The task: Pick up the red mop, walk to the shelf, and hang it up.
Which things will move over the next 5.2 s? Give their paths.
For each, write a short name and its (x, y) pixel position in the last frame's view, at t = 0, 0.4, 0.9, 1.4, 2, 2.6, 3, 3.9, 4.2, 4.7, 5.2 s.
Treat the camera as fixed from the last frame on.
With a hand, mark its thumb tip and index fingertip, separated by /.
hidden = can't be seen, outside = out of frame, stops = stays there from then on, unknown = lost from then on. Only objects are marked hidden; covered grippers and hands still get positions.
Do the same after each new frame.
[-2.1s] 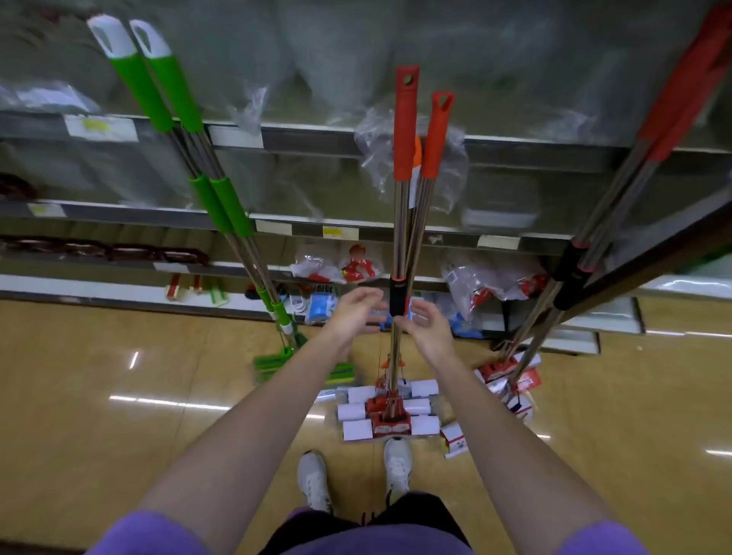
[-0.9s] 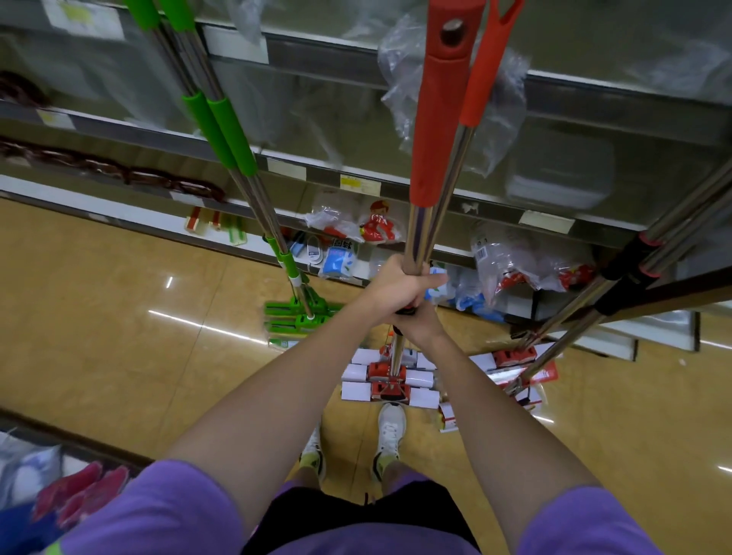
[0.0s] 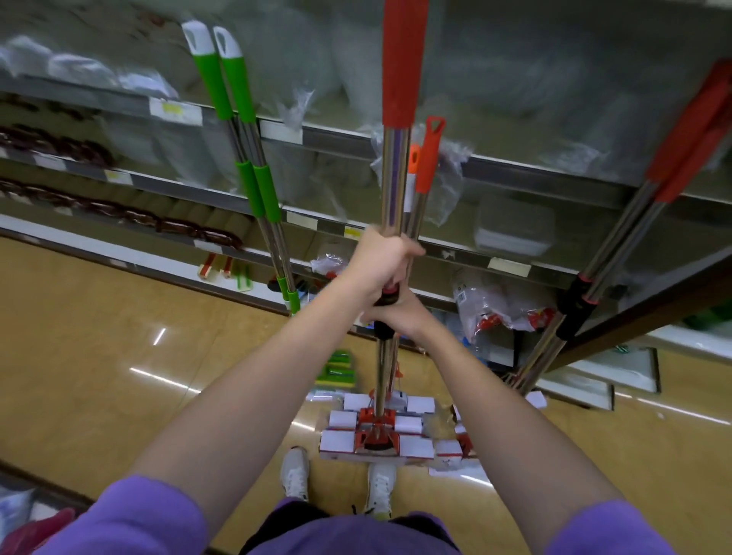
red-handled sponge mop with black grip: (387, 314) (331, 296) (214, 308) (70, 336) outside outside outside outside outside outside outside
left hand: (417, 255)/(403, 254) (358, 222)/(334, 223) (208, 219)/(168, 230) (39, 231)/(26, 278) outside outside outside outside outside outside outside
right hand: (362, 321)/(364, 305) (301, 301)/(314, 299) (193, 315)/(211, 314) (69, 354)/(81, 340) outside outside outside outside outside outside outside

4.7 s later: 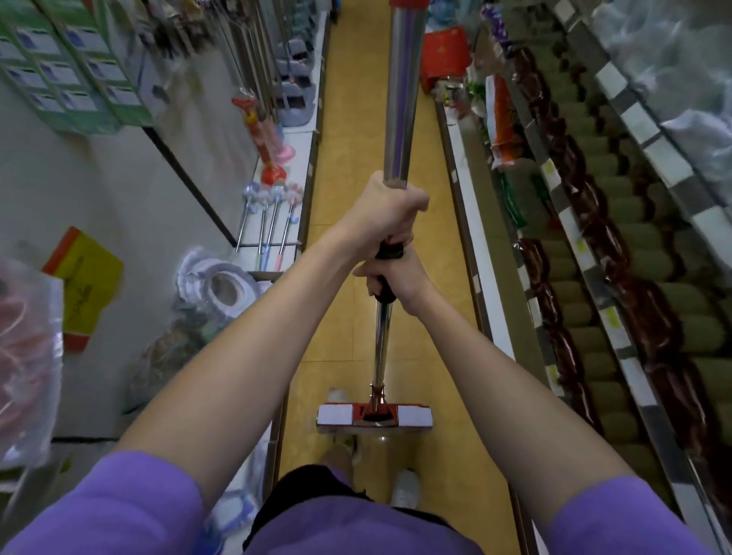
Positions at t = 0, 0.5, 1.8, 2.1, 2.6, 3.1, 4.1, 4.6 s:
red-handled sponge mop with black grip: (388, 275) (352, 129) outside outside outside outside outside outside
left hand: (422, 213)/(402, 214) (378, 81)/(358, 71) outside outside outside outside outside outside
right hand: (358, 274)/(371, 276) (335, 137)/(342, 140) outside outside outside outside outside outside

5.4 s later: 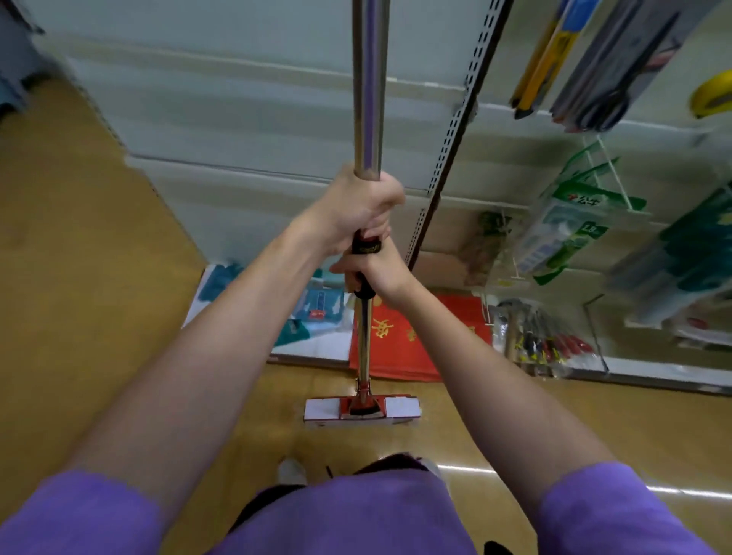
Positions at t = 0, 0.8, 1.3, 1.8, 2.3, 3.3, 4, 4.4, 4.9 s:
red-handled sponge mop with black grip: (365, 269) (211, 174) (120, 127) outside outside outside outside outside outside
left hand: (404, 205)/(375, 208) (248, 120)/(210, 110) (150, 71)/(103, 56) outside outside outside outside outside outside
right hand: (334, 269)/(354, 272) (205, 178)/(215, 183) (127, 133)/(130, 135) (6, 101)/outside outside outside outside outside outside

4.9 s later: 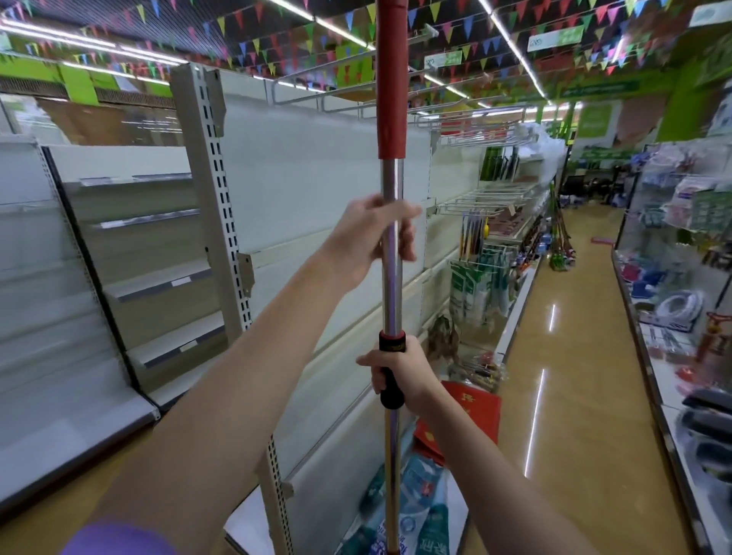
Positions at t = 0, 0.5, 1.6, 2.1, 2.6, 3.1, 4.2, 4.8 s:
red-handled sponge mop with black grip: (392, 371) (394, 396) (382, 397) (383, 401) (382, 395) (387, 394) (418, 390) (426, 361)
left hand: (422, 214)/(413, 219) (419, 189)/(399, 193) (414, 211)/(398, 215) (414, 218)/(398, 219) (408, 208)/(392, 210) (415, 215)/(401, 218) (432, 203)/(423, 200) (430, 180)/(423, 174)
right hand: (359, 363)/(379, 366) (357, 383)/(373, 392) (348, 307)/(387, 307) (350, 349)/(363, 358) (349, 389)/(365, 392) (349, 310)/(388, 310) (377, 308)/(412, 303) (382, 283)/(416, 275)

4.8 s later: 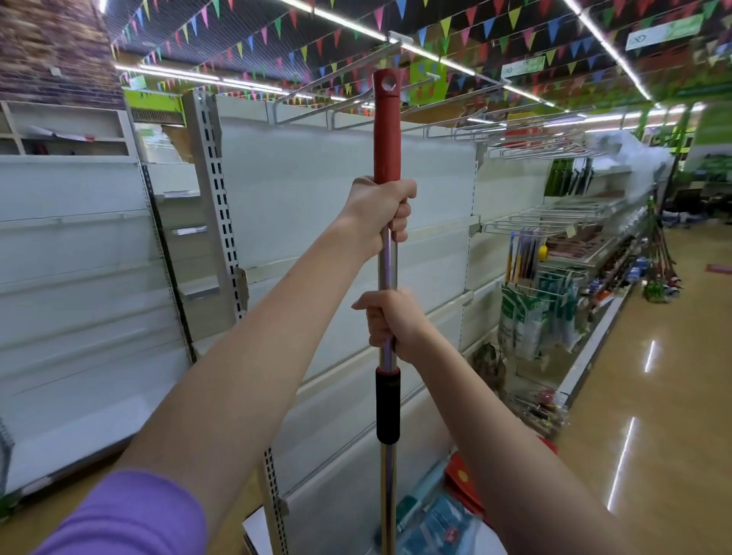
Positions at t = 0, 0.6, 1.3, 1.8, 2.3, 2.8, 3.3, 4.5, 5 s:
red-handled sponge mop with black grip: (388, 406) (371, 422) (384, 413) (386, 405) (385, 402) (380, 397) (356, 389) (316, 346) (315, 352)
left hand: (411, 201)/(396, 195) (381, 231)/(371, 226) (406, 208)/(397, 202) (403, 198)/(396, 194) (410, 193)/(403, 190) (396, 195)/(390, 192) (359, 200)/(355, 197) (307, 195)/(300, 200) (303, 214)/(292, 224)
right hand: (357, 310)/(390, 306) (339, 331)/(370, 322) (354, 318)/(388, 311) (355, 310)/(389, 302) (358, 308)/(392, 300) (350, 307)/(382, 297) (324, 303)/(353, 293) (290, 279)/(302, 276) (289, 297)/(302, 303)

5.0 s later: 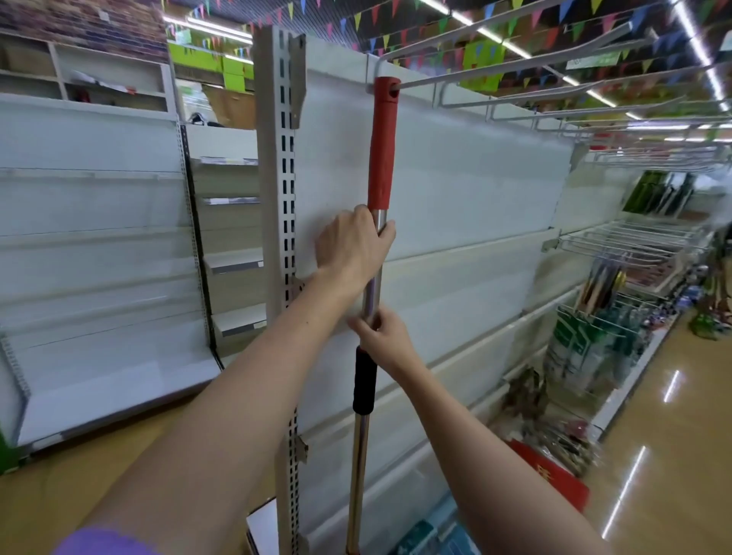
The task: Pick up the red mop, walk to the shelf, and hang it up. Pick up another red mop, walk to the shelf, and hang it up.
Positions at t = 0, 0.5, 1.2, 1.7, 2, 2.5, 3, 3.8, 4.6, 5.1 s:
left hand: (387, 217)/(369, 227) (415, 250)/(418, 250) (604, 340)/(599, 321) outside outside outside outside outside outside outside
right hand: (351, 319)/(366, 329) (371, 332)/(380, 323) (551, 385)/(563, 385) outside outside outside outside outside outside outside

